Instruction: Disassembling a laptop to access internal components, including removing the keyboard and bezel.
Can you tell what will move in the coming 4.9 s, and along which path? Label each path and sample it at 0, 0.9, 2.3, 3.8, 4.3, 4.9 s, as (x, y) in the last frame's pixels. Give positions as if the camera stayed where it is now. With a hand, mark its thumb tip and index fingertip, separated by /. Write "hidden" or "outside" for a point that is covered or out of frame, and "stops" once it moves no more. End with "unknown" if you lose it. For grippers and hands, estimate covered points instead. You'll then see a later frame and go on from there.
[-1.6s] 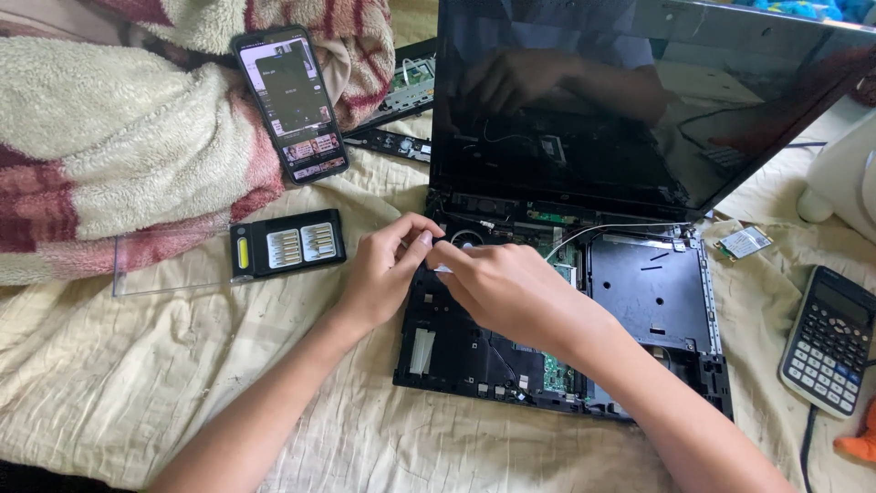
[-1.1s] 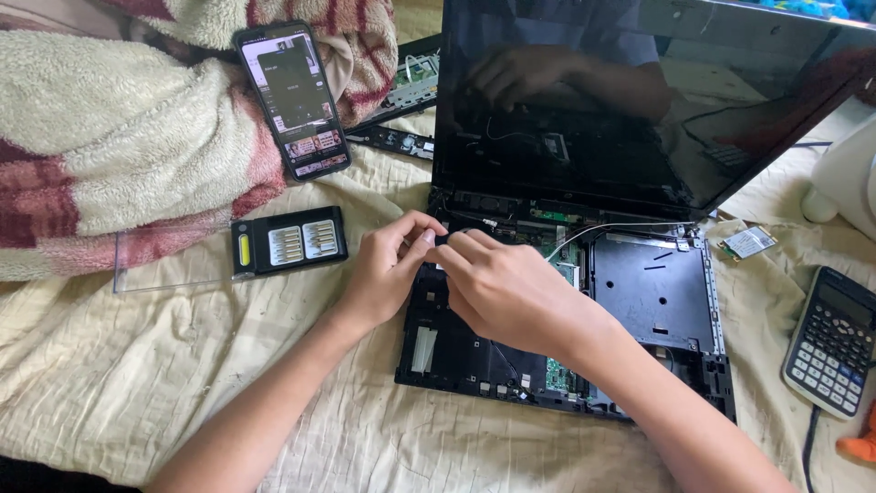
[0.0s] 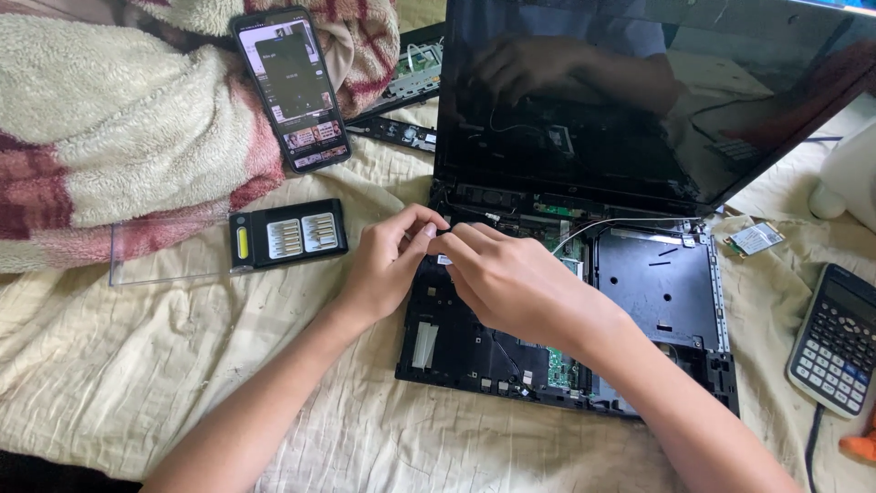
right hand: (452, 263)/(448, 262) (456, 262)/(440, 245) (444, 283)/(425, 278) (444, 289)/(419, 277) (442, 288)/(436, 278) (457, 297)/(434, 286)

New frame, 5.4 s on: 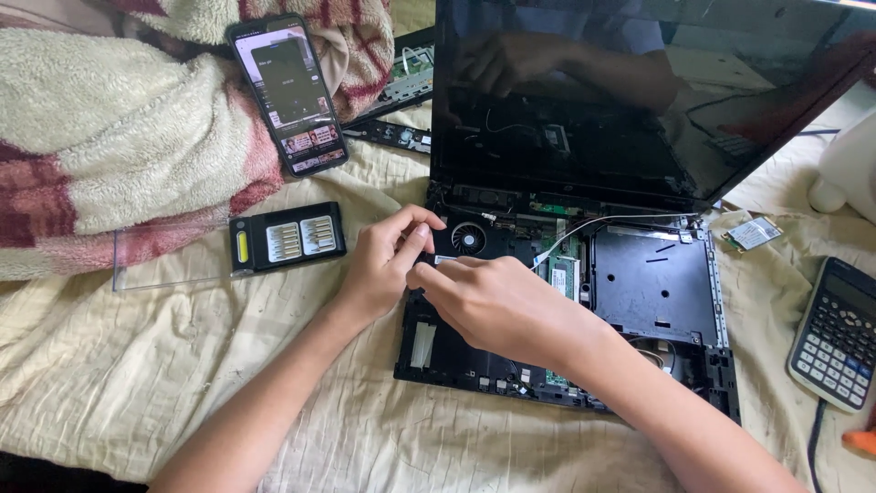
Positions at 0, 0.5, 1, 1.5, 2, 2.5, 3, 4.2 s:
right hand: (438, 292)/(416, 281) (437, 295)/(435, 284) (447, 292)/(423, 285) (437, 287)/(431, 279) (441, 289)/(434, 281) (453, 296)/(439, 287) (443, 292)/(439, 283) (449, 293)/(430, 280)

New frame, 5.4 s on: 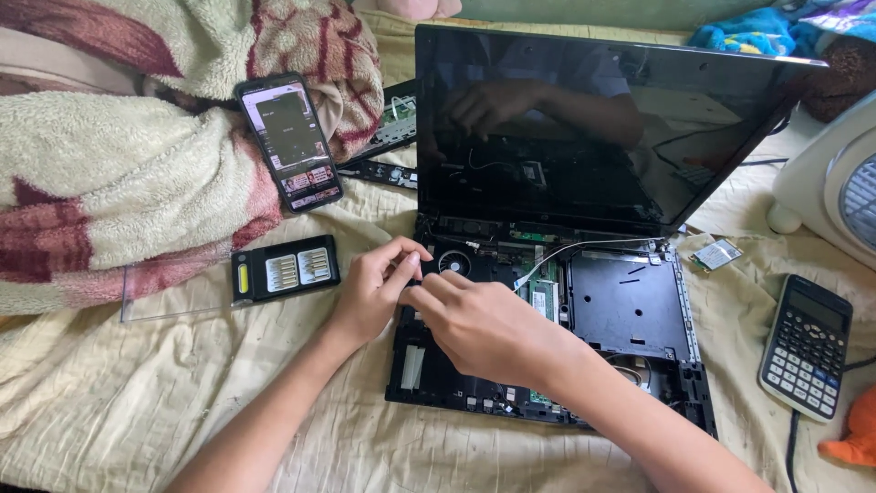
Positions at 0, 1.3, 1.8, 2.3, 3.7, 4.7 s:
right hand: (421, 316)/(420, 309) (459, 311)/(460, 308) (472, 315)/(461, 297) (459, 307)/(454, 295) (466, 313)/(432, 287) (485, 322)/(444, 291)

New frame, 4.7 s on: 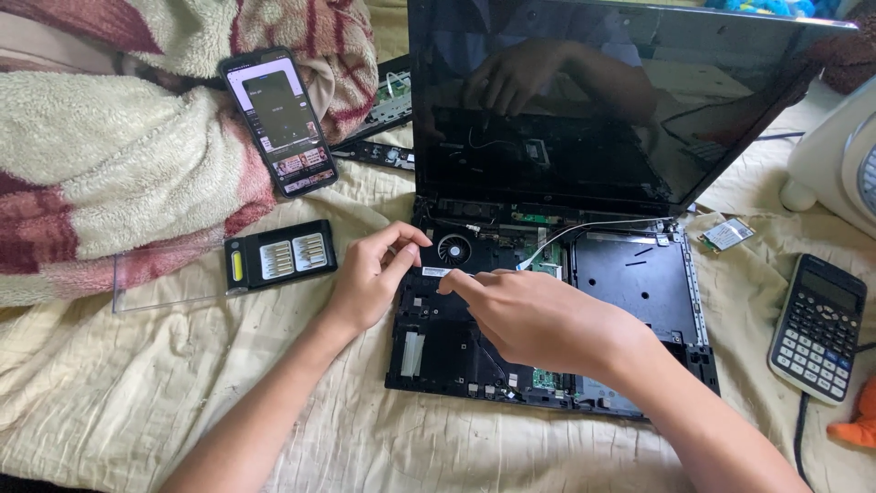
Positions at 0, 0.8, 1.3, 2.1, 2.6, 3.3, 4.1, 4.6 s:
left hand: (412, 246)/(428, 245) (412, 246)/(429, 244) (413, 247)/(428, 245) (413, 247)/(429, 245) (412, 247)/(429, 245) (408, 245)/(424, 243) (391, 253)/(402, 258) (393, 239)/(403, 241)
right hand: (484, 308)/(442, 276) (474, 304)/(449, 287) (472, 303)/(464, 287) (481, 306)/(462, 291) (465, 304)/(458, 289) (469, 299)/(444, 271) (483, 314)/(451, 294) (460, 302)/(452, 287)

